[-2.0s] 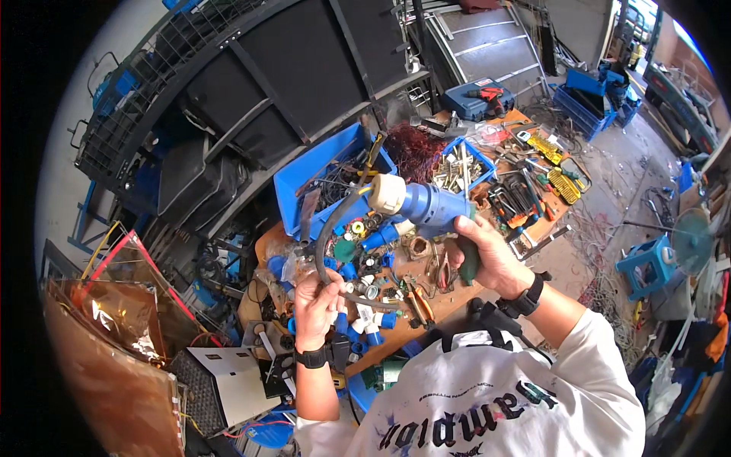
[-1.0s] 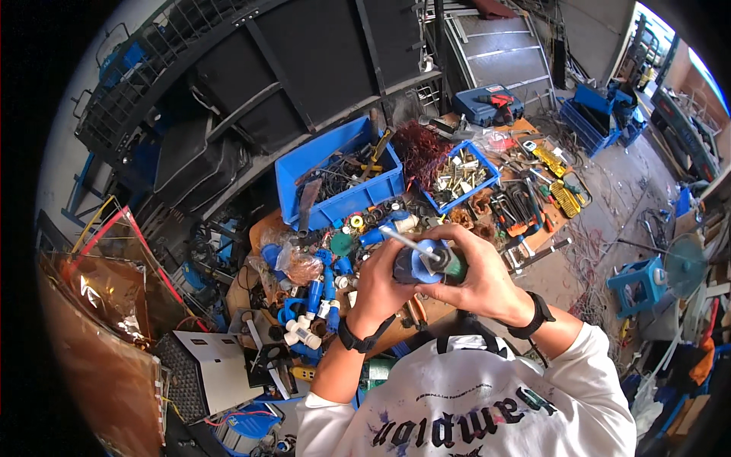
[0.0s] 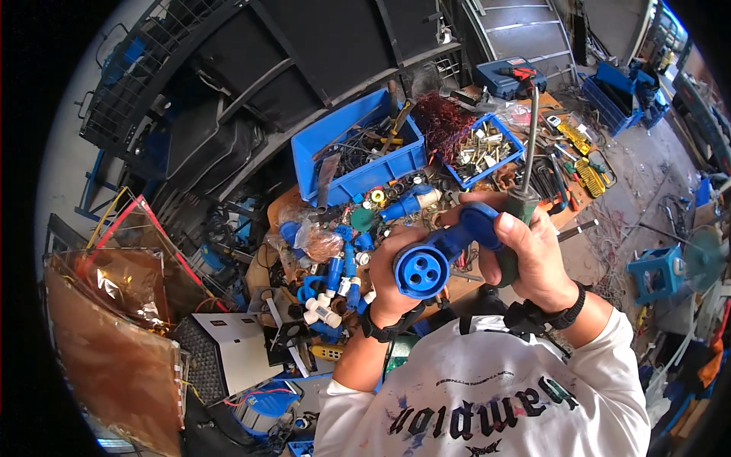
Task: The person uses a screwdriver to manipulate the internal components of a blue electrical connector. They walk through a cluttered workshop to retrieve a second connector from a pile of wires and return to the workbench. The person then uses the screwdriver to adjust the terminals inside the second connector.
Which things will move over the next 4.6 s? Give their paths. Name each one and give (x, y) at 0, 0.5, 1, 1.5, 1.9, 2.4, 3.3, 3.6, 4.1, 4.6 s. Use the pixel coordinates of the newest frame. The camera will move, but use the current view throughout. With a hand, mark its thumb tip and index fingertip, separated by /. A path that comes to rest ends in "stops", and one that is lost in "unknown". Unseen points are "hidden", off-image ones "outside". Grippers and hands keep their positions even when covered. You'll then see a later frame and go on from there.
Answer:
blue socket connector with flip cap and cable stub: (425, 266) (417, 282) (421, 296) (419, 279) (411, 291) (404, 263) (402, 269) (405, 260) (404, 272) (405, 266)
long screwdriver with dark green handle: (523, 197) (519, 207) (528, 227) (515, 207) (512, 224) (504, 181) (501, 188) (501, 184) (498, 201) (501, 194)
left hand: (446, 259)/(422, 238) (443, 272)/(411, 243) (441, 276)/(413, 254) (436, 265)/(408, 240) (428, 267)/(398, 251) (424, 255)/(393, 231) (428, 264)/(389, 232) (424, 252)/(395, 231) stops
right hand: (497, 216)/(465, 200) (481, 242)/(455, 215) (495, 266)/(460, 227) (490, 235)/(459, 214) (490, 255)/(453, 231) (481, 207)/(451, 204) (474, 220)/(455, 214) (469, 213)/(459, 213) (456, 249)/(454, 227) (460, 235)/(455, 220)

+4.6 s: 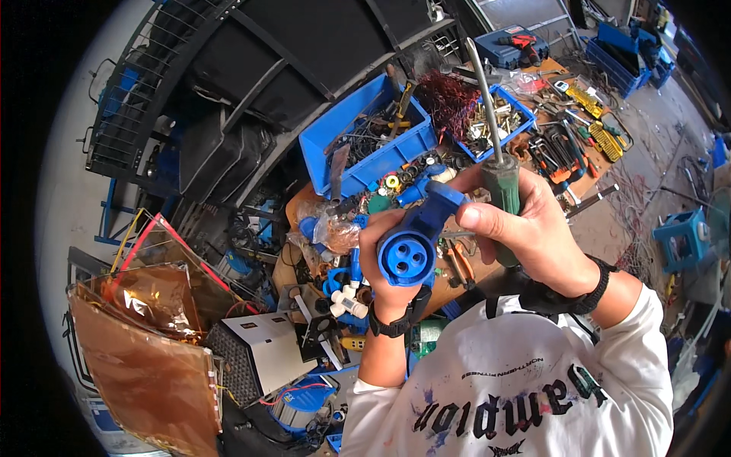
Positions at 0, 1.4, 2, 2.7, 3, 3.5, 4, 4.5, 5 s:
blue socket connector with flip cap and cable stub: (410, 250) (399, 266) (397, 234) (359, 214) (392, 216) (437, 250) (386, 332) (406, 319) (470, 246)
long screwdriver with dark green handle: (499, 161) (491, 196) (446, 227) (468, 224) (496, 188) (495, 163) (491, 248) (449, 252) hidden
left hand: (436, 234)/(398, 216) (429, 244)/(382, 229) (437, 227)/(383, 205) (335, 219)/(353, 186) (389, 229)/(382, 193) (429, 264)/(424, 241) (375, 346)/(388, 327) (415, 330)/(395, 320) (493, 256)/(443, 246)
right hand: (457, 211)/(455, 195) (444, 270)/(434, 215) (426, 272)/(416, 226) (451, 237)/(444, 244) (473, 193)/(466, 205) (477, 181)/(474, 185) (485, 261)/(485, 259) (452, 235)/(446, 239) (456, 202)/(466, 191)

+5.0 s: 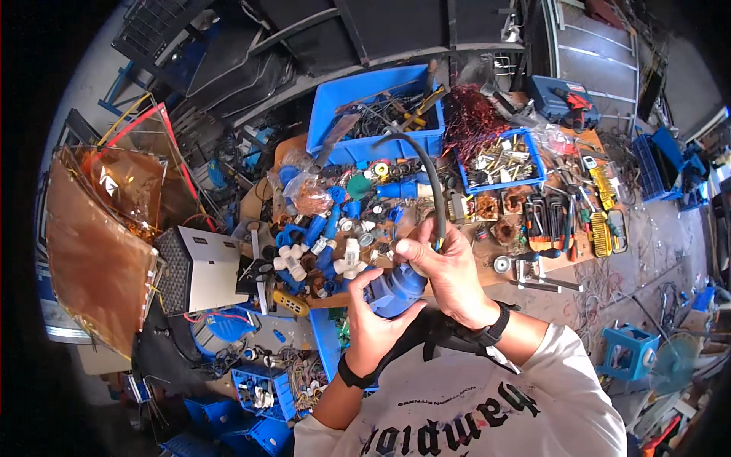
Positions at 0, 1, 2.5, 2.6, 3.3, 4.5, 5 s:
blue socket connector with flip cap and cable stub: (397, 287) (451, 296) (465, 268) (465, 267) (465, 288) (448, 265) (434, 279)
left hand: (420, 301)/(376, 272) (468, 308)/(431, 274) (460, 279)/(445, 248) (459, 278)/(443, 248) (467, 290)/(448, 261) (454, 283)/(429, 250) (441, 308)/(425, 264)
right hand: (401, 245)/(418, 238) (475, 237)/(493, 242) (483, 216)/(495, 218) (482, 216)/(495, 218) (480, 246)/(503, 244) (462, 248)/(478, 230) (449, 271)/(442, 239)

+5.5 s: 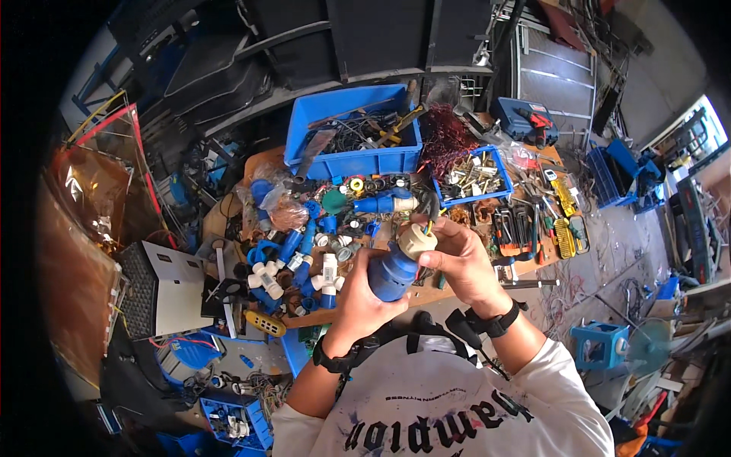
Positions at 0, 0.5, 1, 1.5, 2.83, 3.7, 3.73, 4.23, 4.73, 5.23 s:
blue socket connector with flip cap and cable stub: (397, 267) (382, 264) (402, 267) (403, 276) (408, 248) hidden hidden hidden hidden hidden
left hand: (409, 295)/(385, 258) (392, 293)/(371, 256) (408, 295)/(400, 265) (406, 304)/(409, 277) (420, 256)/(406, 248) (533, 148)/(523, 139) (551, 149)/(543, 140) (613, 171)/(609, 165) (589, 190)/(588, 193) (590, 168)/(588, 168)
right hand: (420, 259)/(414, 216) (401, 255)/(406, 221) (413, 253)/(413, 237) (415, 261)/(421, 240) (579, 366)/(574, 363) (623, 331)/(619, 331) (626, 327)/(622, 327) (652, 287)/(648, 288) (657, 236)/(654, 238) (657, 218)/(654, 221)

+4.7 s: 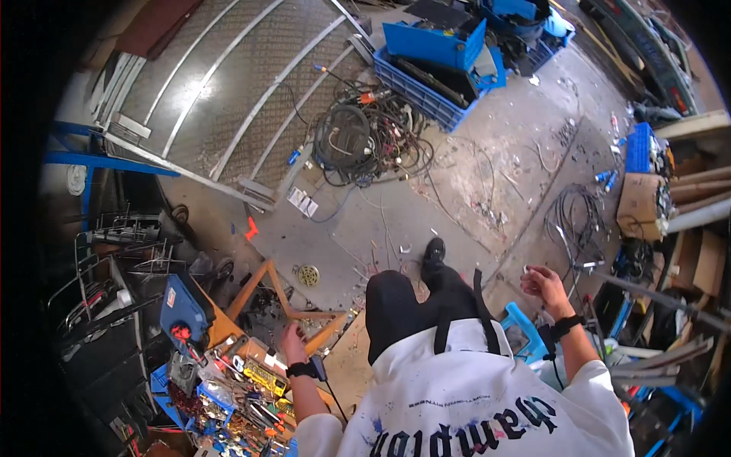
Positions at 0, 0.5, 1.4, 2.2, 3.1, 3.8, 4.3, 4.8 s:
round transparent lid with dark rim: (343, 137) (343, 137) (347, 131) (312, 138) (314, 135) (311, 137) (338, 133) (346, 140)
left hand: (293, 322)/(296, 324) (308, 213)/(307, 212) (371, 144)/(358, 129) (315, 146)/(303, 128) (318, 141)/(300, 128) (318, 142)/(307, 133) (352, 146)/(349, 133) (371, 151)/(366, 137)
right hand: (533, 270)/(528, 267) (539, 189)/(535, 193) (485, 146)/(486, 149) (441, 132)/(440, 134) (415, 124)/(414, 123) (422, 124)/(422, 125) (425, 127)/(424, 129) (430, 128)/(430, 129)

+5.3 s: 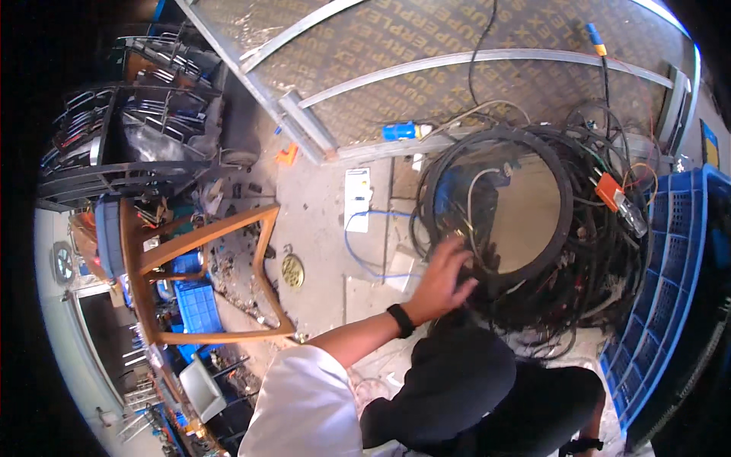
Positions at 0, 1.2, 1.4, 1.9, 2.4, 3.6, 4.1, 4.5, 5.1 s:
blue plug connector with yellow label and long cable: (403, 133) (403, 133) (403, 133) (403, 133) (412, 136) (409, 77) hidden hidden hidden
left hand: (473, 284)/(469, 254) (263, 419)/(262, 411) (256, 342)/(257, 334) (365, 178)/(366, 155) (401, 137)/(403, 130) (393, 69)/(398, 91) unknown

